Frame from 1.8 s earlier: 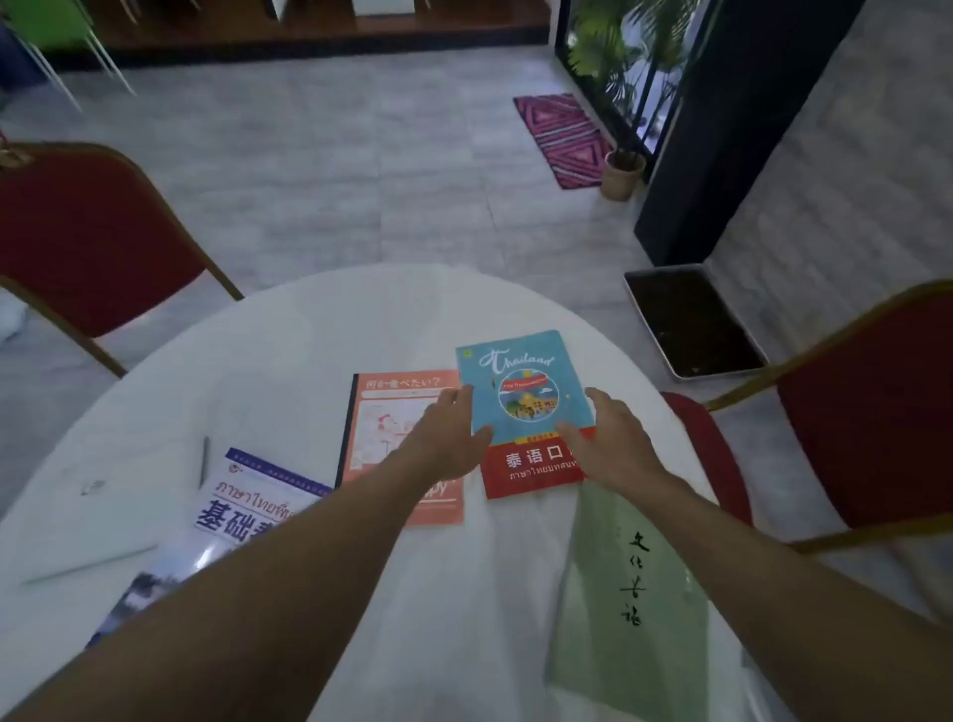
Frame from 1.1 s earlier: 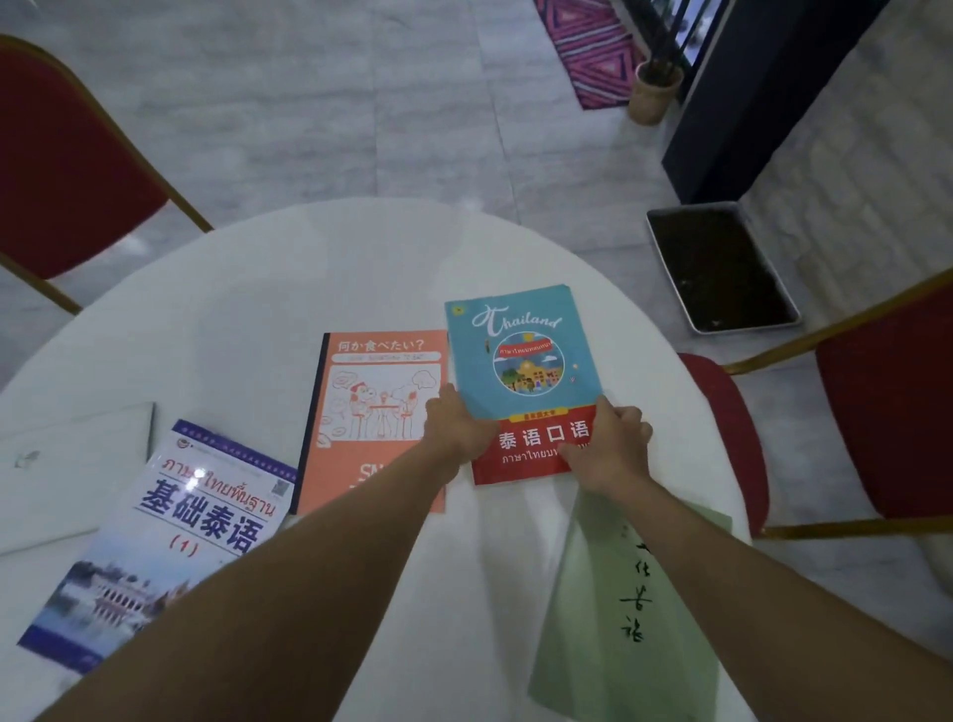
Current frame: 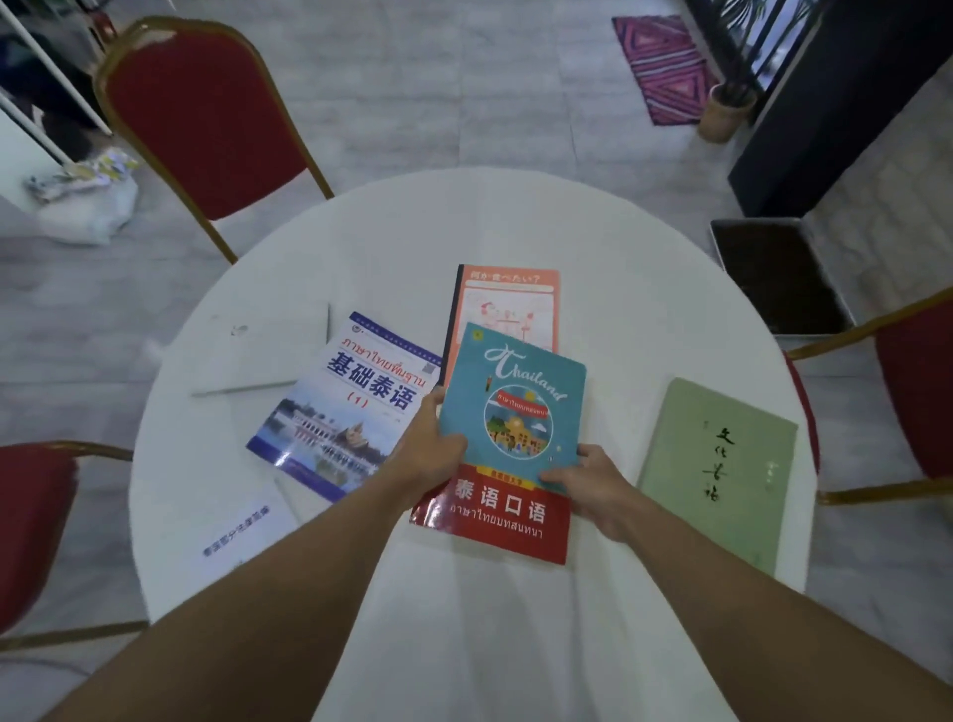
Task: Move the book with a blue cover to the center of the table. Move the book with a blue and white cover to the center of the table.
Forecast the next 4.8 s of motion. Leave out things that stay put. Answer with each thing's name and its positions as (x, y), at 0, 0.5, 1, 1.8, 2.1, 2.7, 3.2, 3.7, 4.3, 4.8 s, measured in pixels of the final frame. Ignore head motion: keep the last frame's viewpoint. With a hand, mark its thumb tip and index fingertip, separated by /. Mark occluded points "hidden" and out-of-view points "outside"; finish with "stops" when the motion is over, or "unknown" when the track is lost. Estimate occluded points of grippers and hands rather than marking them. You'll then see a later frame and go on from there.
teal and red Thailand book: (508, 442) (493, 536) (493, 549) (497, 555) (497, 555) (497, 555) (497, 555) (497, 555) (497, 555) hidden
blue and white Thai textbook: (350, 408) (350, 408) (350, 408) (350, 408) (361, 406) (359, 409) (389, 439) (505, 534) stops
left hand: (465, 438)/(459, 400) (428, 557)/(425, 525) (438, 572)/(426, 521) (342, 449)/(331, 422) (314, 426)/(294, 399) (286, 393)/(286, 402) (297, 438)/(304, 431) (452, 554)/(448, 518) (435, 550)/(426, 517) (438, 544)/(426, 515)
right hand: (538, 477)/(551, 457) (533, 572)/(553, 531) (528, 582)/(547, 531) (394, 472)/(435, 421) (359, 467)/(418, 414) (366, 465)/(418, 413) (411, 459)/(425, 427) (540, 554)/(547, 515) (527, 551)/(572, 510) (526, 551)/(572, 507)

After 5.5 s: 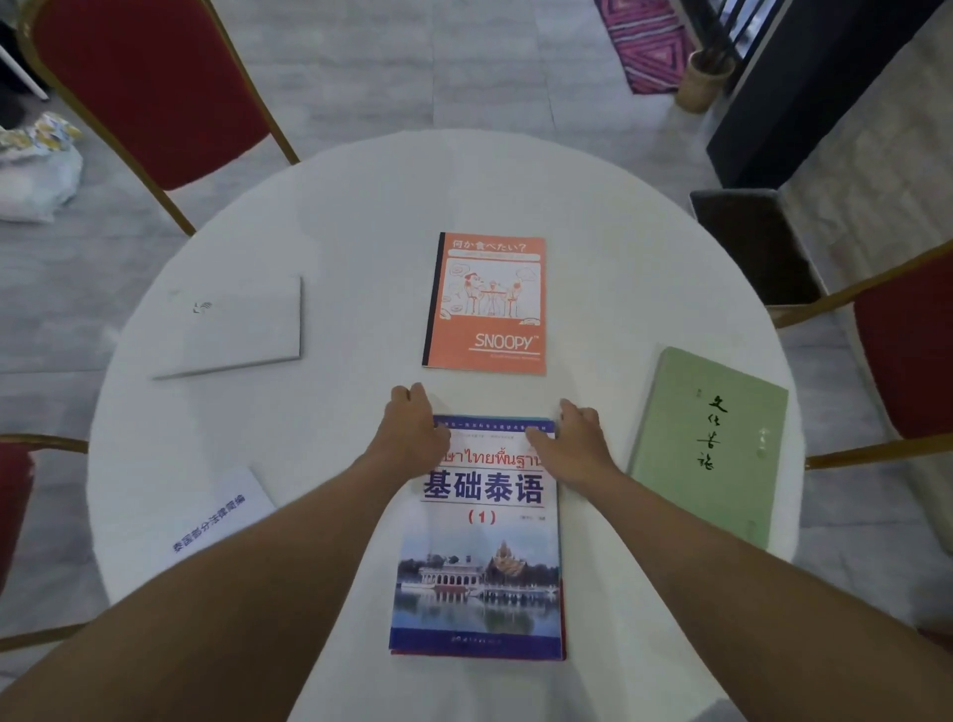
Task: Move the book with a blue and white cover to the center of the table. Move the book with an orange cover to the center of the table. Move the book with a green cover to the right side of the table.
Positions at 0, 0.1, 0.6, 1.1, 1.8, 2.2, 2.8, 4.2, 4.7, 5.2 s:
orange Snoopy notebook: (487, 301) (487, 301) (491, 300) (488, 294) (491, 487) (486, 530) stops
green book with calligraphy: (712, 447) (712, 447) (712, 447) (712, 447) (712, 447) (712, 447) (712, 447) (712, 447) (712, 447) (682, 432)
left hand: (443, 421)/(427, 399) (450, 399)/(432, 375) (447, 348)/(420, 342) (448, 323)/(436, 313) (455, 494)/(448, 476) (423, 557)/(414, 523) (430, 557)/(414, 519) (425, 564)/(410, 509) (521, 473)/(520, 428) (647, 453)/(628, 424)
right hand: (533, 424)/(555, 410) (531, 403)/(555, 393) (507, 368)/(538, 346) (528, 348)/(524, 351) (537, 508)/(547, 479) (522, 572)/(546, 518) (516, 565)/(562, 498) (503, 550)/(553, 504) (619, 486)/(643, 463) (690, 460)/(741, 464)

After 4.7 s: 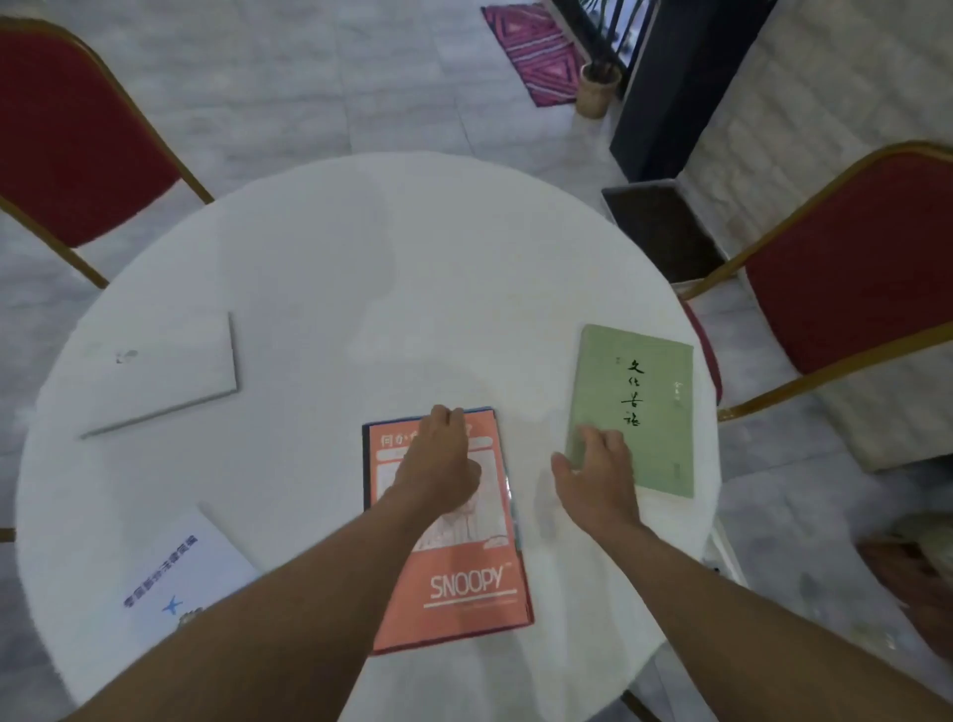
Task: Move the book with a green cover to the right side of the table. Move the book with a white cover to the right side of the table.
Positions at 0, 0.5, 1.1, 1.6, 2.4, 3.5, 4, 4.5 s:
green book with calligraphy: (633, 406) (612, 400) (581, 364) stops
thin white book: (158, 369) (158, 369) (158, 369) (158, 369) (158, 369) (237, 411) (263, 397) (426, 356)
left hand: (468, 459)/(462, 418) (580, 421)/(562, 399) (534, 389)/(513, 355) (372, 398)/(352, 379) (193, 445)/(174, 414) (206, 456)/(171, 422) (207, 396)/(209, 386) (381, 367)/(382, 355)
right hand: (559, 454)/(578, 430) (619, 421)/(664, 417) (587, 384)/(630, 356) (435, 372)/(459, 337) (252, 437)/(269, 385) (273, 436)/(291, 401) (283, 409)/(313, 412) (466, 367)/(477, 348)

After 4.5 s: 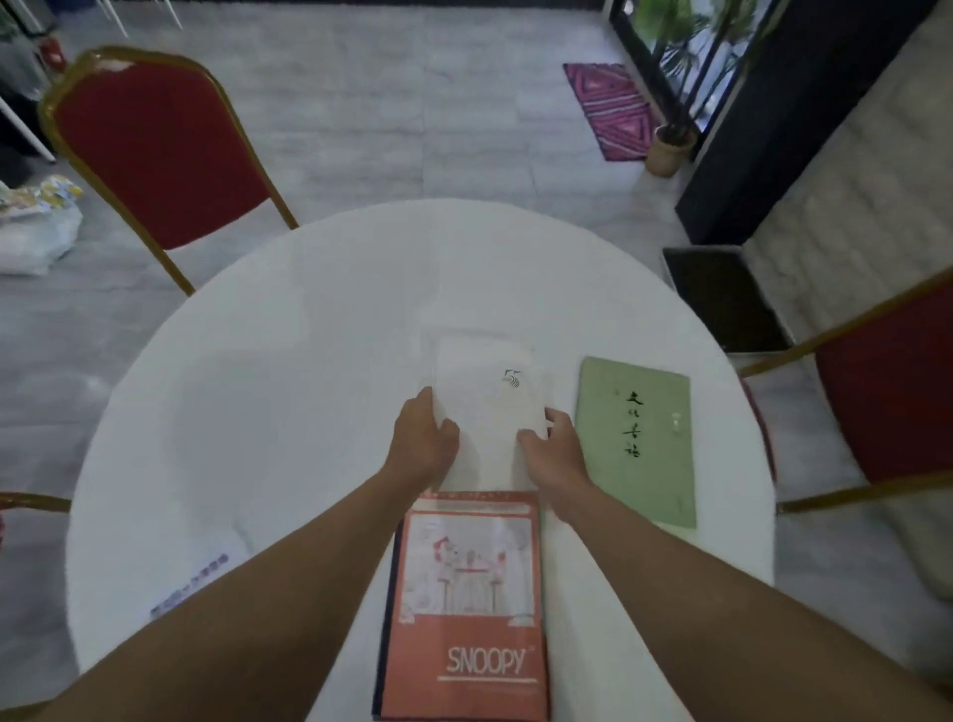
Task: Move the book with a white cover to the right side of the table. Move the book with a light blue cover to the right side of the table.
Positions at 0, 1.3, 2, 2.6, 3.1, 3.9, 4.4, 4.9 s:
thin white book: (488, 412) (653, 440) (646, 450) (646, 450) (646, 450) (646, 450) hidden hidden
light blue illustrated booklet: (197, 584) (197, 584) (197, 584) (219, 630) (352, 493) (652, 446) stops
left hand: (446, 421)/(447, 407) (575, 461)/(567, 415) (248, 605)/(212, 586) (161, 630)/(144, 600) (299, 481)/(275, 450) (611, 457)/(598, 420) (628, 449)/(604, 414) (495, 481)/(463, 450)
right hand: (528, 433)/(540, 412) (650, 455)/(680, 427) (330, 566)/(341, 522) (282, 608)/(295, 597) (391, 486)/(389, 470) (680, 483)/(681, 459) (689, 466)/(707, 442) (569, 488)/(574, 467)

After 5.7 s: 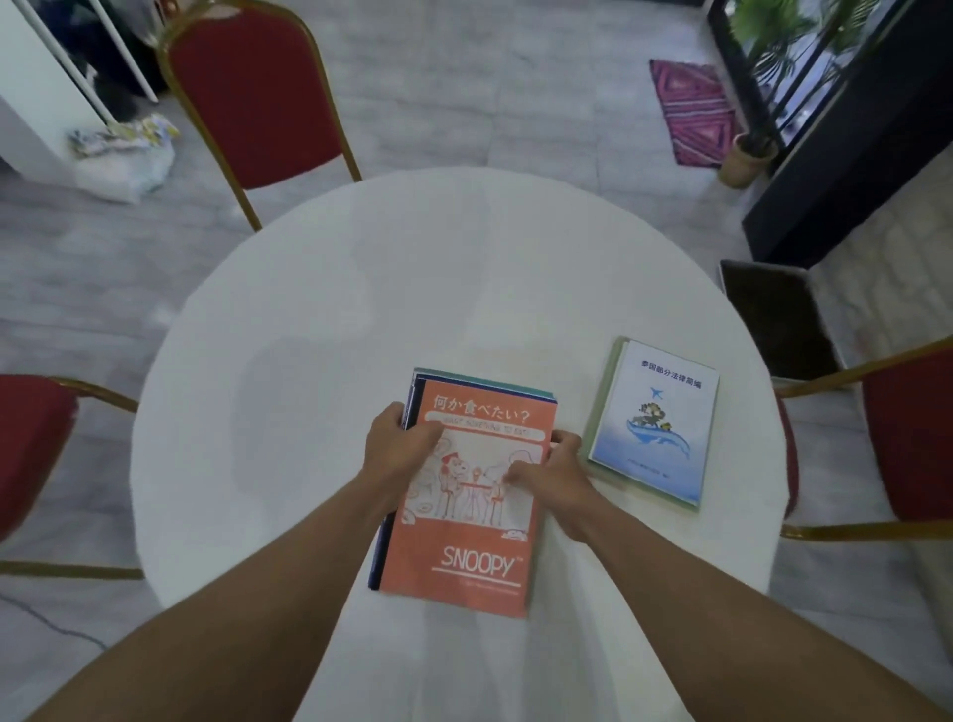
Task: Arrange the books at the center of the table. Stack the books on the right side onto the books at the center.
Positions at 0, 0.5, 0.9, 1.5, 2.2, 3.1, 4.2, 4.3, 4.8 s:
teal and red Thailand book: (485, 381) (481, 307) (480, 303) (484, 307) (490, 286) hidden hidden hidden hidden
blue and white Thai textbook: hidden (481, 320) (479, 318) (484, 322) (489, 301) hidden hidden hidden hidden
orange Snoopy notebook: (469, 491) (481, 384) (478, 382) (481, 381) (487, 381) (479, 354) (460, 351) stops
green book with calligraphy: (651, 424) (651, 424) (651, 424) (651, 424) (651, 424) (651, 424) (647, 423) (647, 425) (683, 373)
light blue illustrated booklet: (657, 421) (657, 421) (657, 421) (657, 421) (657, 421) (657, 421) (649, 420) (650, 423) (667, 397)
left hand: (435, 426)/(429, 419) (416, 368)/(433, 329) (425, 372)/(422, 331) (425, 377)/(424, 340) (438, 375)/(435, 353) (433, 335)/(425, 333) (626, 405)/(599, 403) (625, 412)/(602, 405) (638, 389)/(634, 352)
right hand: (504, 470)/(540, 438) (529, 379)/(546, 339) (538, 394)/(536, 367) (547, 395)/(541, 377) (548, 394)/(542, 359) (523, 351)/(521, 348) (671, 425)/(697, 436) (671, 426)/(686, 436) (697, 404)/(739, 385)

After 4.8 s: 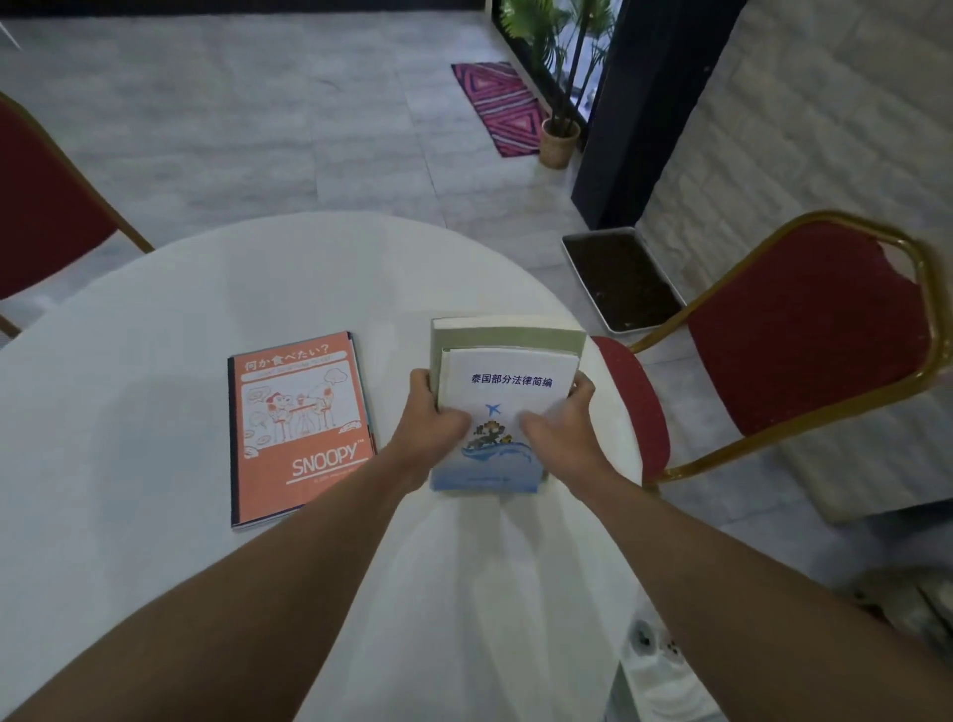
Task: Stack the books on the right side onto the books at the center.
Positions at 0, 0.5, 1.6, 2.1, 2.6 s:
green book with calligraphy: (506, 390) (502, 390) (499, 386) (488, 398) (347, 417)
thin white book: (509, 351) (497, 391) (496, 388) (485, 355) hidden
light blue illustrated booklet: (497, 420) (492, 438) (492, 433) (482, 432) (339, 421)
left hand: (461, 425)/(449, 387) (448, 447)/(435, 394) (447, 443)/(437, 393) (440, 435)/(442, 410) (285, 427)/(289, 422)
right hand: (526, 418)/(559, 385) (528, 449)/(545, 408) (530, 447)/(543, 409) (518, 439)/(529, 403) (369, 408)/(379, 401)

